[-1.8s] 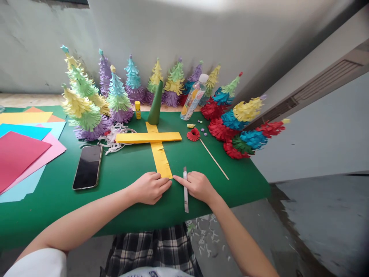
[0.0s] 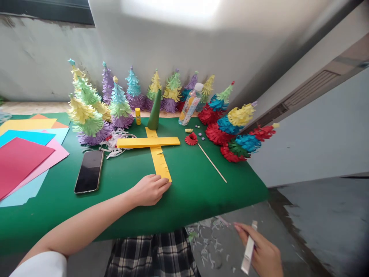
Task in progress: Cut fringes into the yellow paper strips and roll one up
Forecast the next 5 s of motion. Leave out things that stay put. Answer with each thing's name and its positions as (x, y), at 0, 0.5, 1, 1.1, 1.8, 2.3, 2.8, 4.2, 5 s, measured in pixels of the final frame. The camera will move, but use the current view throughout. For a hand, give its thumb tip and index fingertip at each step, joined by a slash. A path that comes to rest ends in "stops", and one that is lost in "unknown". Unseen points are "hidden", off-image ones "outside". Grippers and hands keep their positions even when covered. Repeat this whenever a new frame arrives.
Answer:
silver craft knife: (250, 247) (234, 240) (194, 222) (189, 212) (174, 202) (194, 210) (230, 208) (187, 177) (178, 173)
fully fringed yellow paper strip: (158, 156) (157, 155) (157, 155) (158, 155) (152, 179) (178, 181) (226, 172) (149, 140) (149, 140)
folded yellow paper strip: (149, 142) (149, 142) (149, 142) (149, 142) (149, 142) (149, 142) (153, 145) (160, 185) (168, 214)
left hand: (164, 191)/(171, 185) (164, 187)/(170, 177) (159, 181)/(160, 184) (159, 180)/(155, 185) (140, 168)/(141, 171) (145, 159)/(148, 156) (145, 156)/(151, 150) (160, 209)/(163, 201) (167, 189)/(164, 172)
right hand: (238, 228)/(234, 224) (225, 225)/(222, 221) (187, 205)/(189, 212) (182, 198)/(187, 206) (162, 195)/(173, 194) (174, 194)/(189, 197) (211, 184)/(228, 196) (177, 169)/(179, 171) (166, 168)/(170, 171)

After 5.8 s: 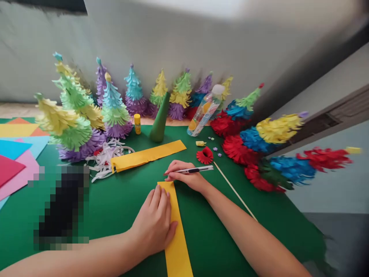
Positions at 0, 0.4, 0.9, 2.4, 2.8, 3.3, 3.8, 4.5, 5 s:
silver craft knife: (192, 170) (188, 174) (188, 175) (189, 176) (190, 179) (194, 178) (199, 177) (192, 177) (190, 181)
folded yellow paper strip: (176, 235) (172, 215) (169, 214) (170, 214) (172, 216) (173, 219) (173, 218) (173, 216) (171, 214)
left hand: (177, 220)/(170, 195) (180, 221)/(170, 195) (177, 214)/(167, 192) (176, 214)/(167, 193) (176, 215)/(166, 193) (176, 217)/(166, 194) (175, 217)/(166, 194) (175, 214)/(167, 196) (173, 212)/(167, 195)
right hand: (169, 174)/(166, 173) (169, 183)/(167, 183) (168, 182)/(168, 182) (170, 183)/(170, 184) (171, 184)/(172, 185) (174, 184)/(175, 185) (180, 183)/(181, 185) (172, 184)/(174, 184) (171, 188)/(172, 187)

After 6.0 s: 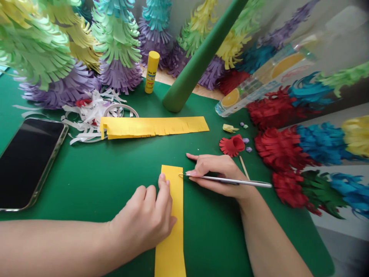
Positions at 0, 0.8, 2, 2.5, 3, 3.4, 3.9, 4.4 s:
silver craft knife: (228, 181) (219, 180) (220, 184) (230, 184) (219, 181) (214, 183) (218, 192) (226, 189)
right hand: (192, 178)/(194, 181) (183, 177)/(186, 179) (185, 181)/(184, 183) (195, 182)/(196, 185) (184, 179)/(187, 181) (178, 183)/(181, 184) (182, 186)/(181, 189) (191, 185)/(190, 190)

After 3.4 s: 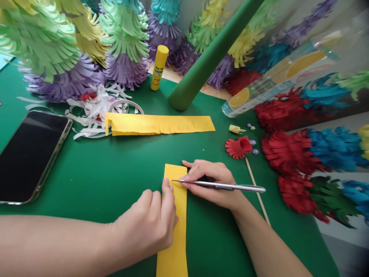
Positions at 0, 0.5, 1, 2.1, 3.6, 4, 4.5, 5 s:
silver craft knife: (221, 185) (225, 195) (234, 192) (225, 185) (239, 188) (244, 186) (237, 182) (229, 184)
left hand: (176, 210)/(174, 188) (174, 209)/(174, 187) (172, 209)/(174, 189) (177, 220)/(173, 184) stops
right hand: (183, 183)/(186, 184) (187, 187)/(186, 190) (196, 186)/(195, 191) (187, 180)/(189, 183) (200, 182)/(203, 188) (204, 182)/(209, 188) (197, 180)/(200, 182) (191, 181)/(193, 180)

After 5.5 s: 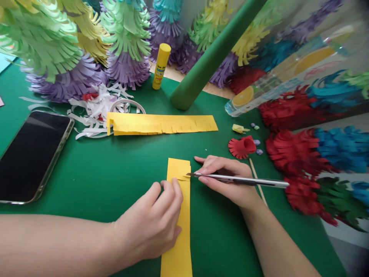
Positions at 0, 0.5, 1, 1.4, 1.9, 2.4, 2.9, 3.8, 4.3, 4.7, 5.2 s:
silver craft knife: (239, 180) (235, 182) (242, 176) (240, 177) (231, 181) (239, 176) (234, 176) (226, 175) (223, 172) (226, 174) (233, 176)
right hand: (199, 177)/(201, 176) (195, 176)/(197, 177) (201, 171)/(204, 170) (198, 172)/(200, 172) (193, 174)/(192, 172) (198, 170)/(201, 169) (194, 170)/(195, 169) (191, 171)/(190, 168) (188, 170)/(185, 168) (189, 170)/(187, 169) (195, 171)/(194, 170)

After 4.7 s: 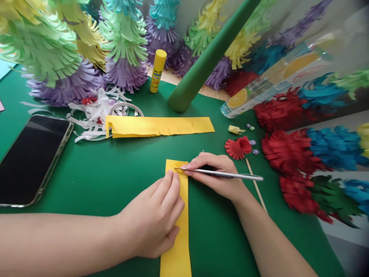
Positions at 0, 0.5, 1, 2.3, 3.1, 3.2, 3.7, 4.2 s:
silver craft knife: (221, 174) (229, 176) (245, 170) (223, 175) (223, 172) (226, 172) (229, 176) (232, 174)
folded yellow paper strip: (183, 220) (182, 220) (182, 220) (180, 237) (199, 238) (199, 237) (188, 234) (195, 236)
left hand: (178, 225)/(178, 193) (178, 225)/(177, 194) (181, 224)/(182, 190) (171, 176)/(186, 182) (186, 188)/(190, 186) (187, 187)/(188, 176) (198, 195)/(186, 172) (198, 195)/(187, 166)
right hand: (187, 171)/(184, 170) (193, 172)/(191, 170) (205, 165)/(209, 164) (192, 179)/(188, 168) (190, 191)/(190, 179) (191, 186)/(190, 178) stops

